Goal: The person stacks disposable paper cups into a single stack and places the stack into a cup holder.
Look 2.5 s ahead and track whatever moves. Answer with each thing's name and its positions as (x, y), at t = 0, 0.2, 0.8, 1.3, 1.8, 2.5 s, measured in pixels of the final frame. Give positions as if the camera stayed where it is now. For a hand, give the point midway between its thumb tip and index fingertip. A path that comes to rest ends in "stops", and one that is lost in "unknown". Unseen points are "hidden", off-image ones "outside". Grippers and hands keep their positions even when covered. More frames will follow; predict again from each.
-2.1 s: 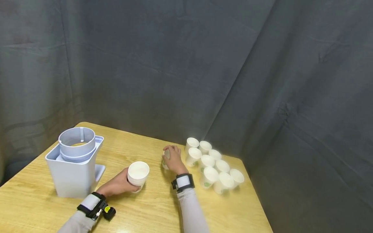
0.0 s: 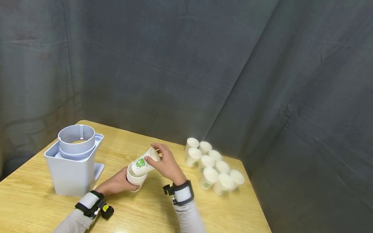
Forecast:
white paper cup with green logo: (145, 162) (143, 163) (138, 168) (137, 171) (137, 171) (139, 169)
right hand: (148, 153) (142, 156) (131, 166) (129, 172) (136, 160) (186, 151)

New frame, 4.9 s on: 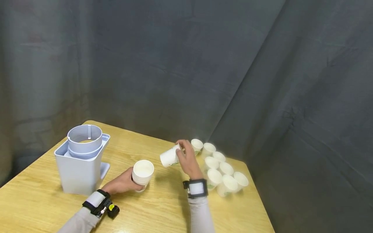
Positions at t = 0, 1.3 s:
white paper cup with green logo: (171, 157) (143, 168)
right hand: (177, 149) (135, 164)

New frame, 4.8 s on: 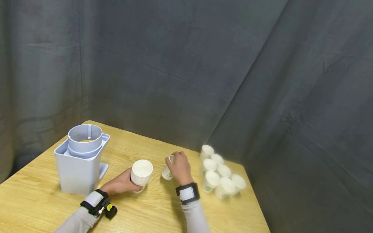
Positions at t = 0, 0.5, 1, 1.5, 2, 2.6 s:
white paper cup with green logo: (169, 168) (161, 158) (146, 164) (141, 167) (138, 171) (143, 167)
right hand: (170, 158) (169, 150) (146, 157) (134, 164) (132, 167) (188, 153)

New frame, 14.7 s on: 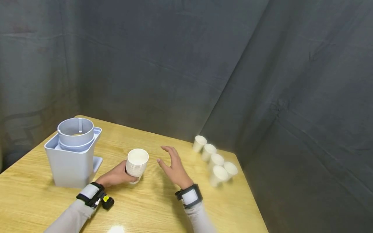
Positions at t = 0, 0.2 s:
right hand: (160, 153) (181, 152)

